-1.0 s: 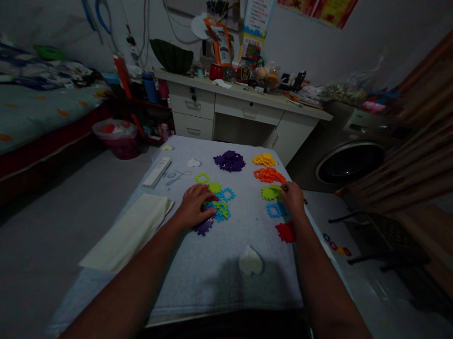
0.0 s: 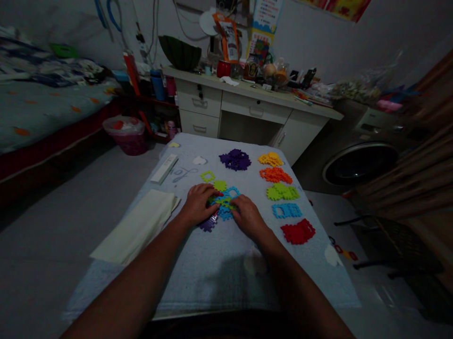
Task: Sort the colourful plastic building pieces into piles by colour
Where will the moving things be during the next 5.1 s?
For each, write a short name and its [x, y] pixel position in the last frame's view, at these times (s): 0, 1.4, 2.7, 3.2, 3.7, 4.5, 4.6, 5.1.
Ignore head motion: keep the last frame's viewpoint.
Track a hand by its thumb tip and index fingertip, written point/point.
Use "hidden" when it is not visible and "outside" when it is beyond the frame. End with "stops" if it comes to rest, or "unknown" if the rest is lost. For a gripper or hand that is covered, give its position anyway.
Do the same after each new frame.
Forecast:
lime green square frame piece: [226, 202] [278, 193] hidden hidden hidden hidden hidden hidden
red square frame piece: [216, 194] [216, 194] [216, 187] [235, 184] [291, 209] [312, 231] [312, 231] hidden
left hand: [219, 205]/[220, 195] [215, 222]/[215, 190] [219, 205]/[213, 180] [218, 203]/[214, 187] [216, 198]/[214, 186] [215, 195]/[211, 189] stops
right hand: [233, 210]/[229, 207] [281, 195]/[278, 194] [223, 193]/[223, 188] [243, 189]/[241, 187] [298, 211]/[295, 209] [315, 241]/[315, 239] [316, 242]/[316, 240] [302, 226]/[300, 225]

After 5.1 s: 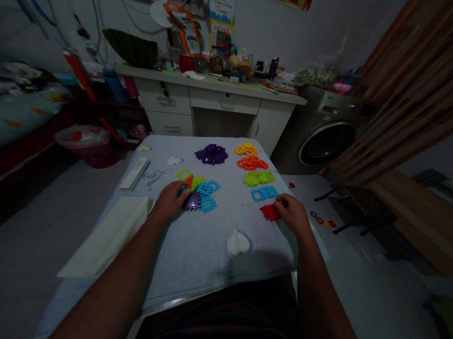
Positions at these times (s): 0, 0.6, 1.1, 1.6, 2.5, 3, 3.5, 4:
blue solid square piece: [204, 189] [203, 190] [231, 185] [266, 191] hidden hidden hidden hidden
orange building piece: [189, 182] [191, 186] [191, 187] [191, 188] [190, 190] [205, 185] [264, 201] [256, 167]
right hand: [275, 203]/[274, 203] [206, 196]/[204, 185] [235, 193]/[228, 180] [275, 198]/[264, 185] [188, 200]/[190, 188] [213, 185]/[210, 187] [272, 197]/[268, 198] [261, 170]/[259, 167]

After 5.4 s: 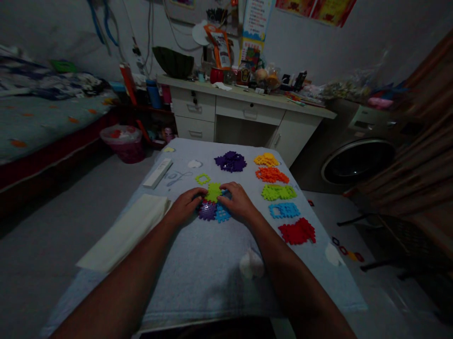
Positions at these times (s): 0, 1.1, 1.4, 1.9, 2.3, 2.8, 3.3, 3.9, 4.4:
lime green solid square piece: [214, 194] [266, 188] [268, 190] hidden hidden hidden hidden hidden hidden
lime green solid square piece: [214, 186] [214, 186] [214, 186] [214, 186] [214, 186] [214, 186] [215, 189] [218, 187] [285, 184]
left hand: [202, 198]/[207, 194] [204, 199]/[206, 193] [204, 198]/[206, 193] [203, 198]/[205, 192] [200, 194]/[202, 190] [204, 191]/[205, 184] [206, 193]/[206, 185] [206, 192]/[207, 188] [207, 192]/[208, 189]
right hand: [219, 198]/[219, 190] [272, 182]/[269, 185] [274, 184]/[272, 187] [270, 183]/[267, 183] [223, 196]/[216, 187] [223, 197]/[216, 184] [221, 192]/[216, 186] [226, 187]/[224, 184] [291, 184]/[290, 180]

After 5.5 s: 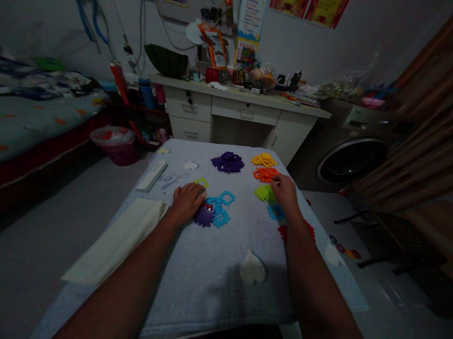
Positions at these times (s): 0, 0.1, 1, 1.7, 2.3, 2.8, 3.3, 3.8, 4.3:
lime green square frame piece: [201, 183] [203, 185] [219, 183] [267, 190] [259, 193] [257, 193] hidden hidden hidden
blue square frame piece: [227, 198] [227, 198] [227, 198] [227, 198] [227, 198] [227, 198] [225, 198] [233, 199] [276, 209]
left hand: [204, 194]/[206, 191] [202, 193]/[206, 189] [196, 194]/[199, 180] [197, 195]/[199, 181] [197, 196]/[199, 183] [198, 196]/[200, 184] [206, 202]/[205, 193] [209, 227]/[210, 199] [210, 221]/[210, 199]
right hand: [273, 183]/[270, 181] [253, 187]/[249, 185] [220, 190]/[219, 179] [273, 197]/[270, 186] [265, 198]/[262, 188] [256, 197]/[252, 190] [230, 208]/[226, 197] [237, 207]/[232, 203] [285, 217]/[271, 203]

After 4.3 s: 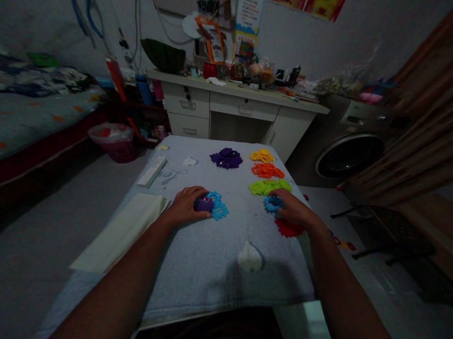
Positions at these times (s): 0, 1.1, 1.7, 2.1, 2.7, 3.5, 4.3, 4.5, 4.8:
purple solid square piece: [204, 205] [204, 208] [221, 191] [228, 162] [225, 156] hidden hidden hidden hidden
blue solid square piece: hidden [196, 197] [197, 195] hidden hidden [199, 199] [292, 198] [291, 202] [291, 202]
red building piece: hidden hidden hidden hidden hidden [188, 199] [197, 200] stops
left hand: [209, 215]/[209, 194] [193, 199]/[201, 192] [198, 197]/[205, 192] [199, 192]/[206, 188] [196, 191]/[202, 187] [185, 189]/[190, 180] [192, 207]/[200, 198] stops
right hand: [282, 210]/[268, 197] [203, 218]/[206, 201] [223, 199]/[221, 183] [229, 169]/[231, 159] [229, 159]/[228, 153] [204, 205]/[197, 192] [296, 206]/[289, 193] stops

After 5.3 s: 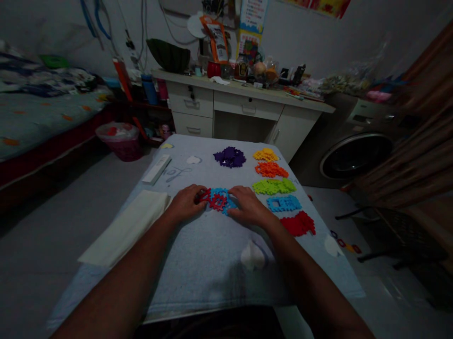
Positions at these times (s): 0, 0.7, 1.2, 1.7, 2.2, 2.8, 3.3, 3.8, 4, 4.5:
red square frame piece: [218, 202] [226, 200] [282, 219] [284, 225] [282, 226] hidden hidden hidden hidden hidden
blue square frame piece: hidden hidden [224, 197] [224, 197] [224, 197] [225, 197] [226, 195] [233, 195] [234, 194] [258, 191]
right hand: [229, 212]/[226, 195] [232, 209]/[224, 193] [292, 227]/[278, 211] [298, 228]/[287, 210] [313, 225]/[299, 214] [230, 209]/[227, 196] [227, 197]/[227, 194] [237, 189]/[237, 191] [231, 198]/[235, 191] [259, 198]/[254, 178]

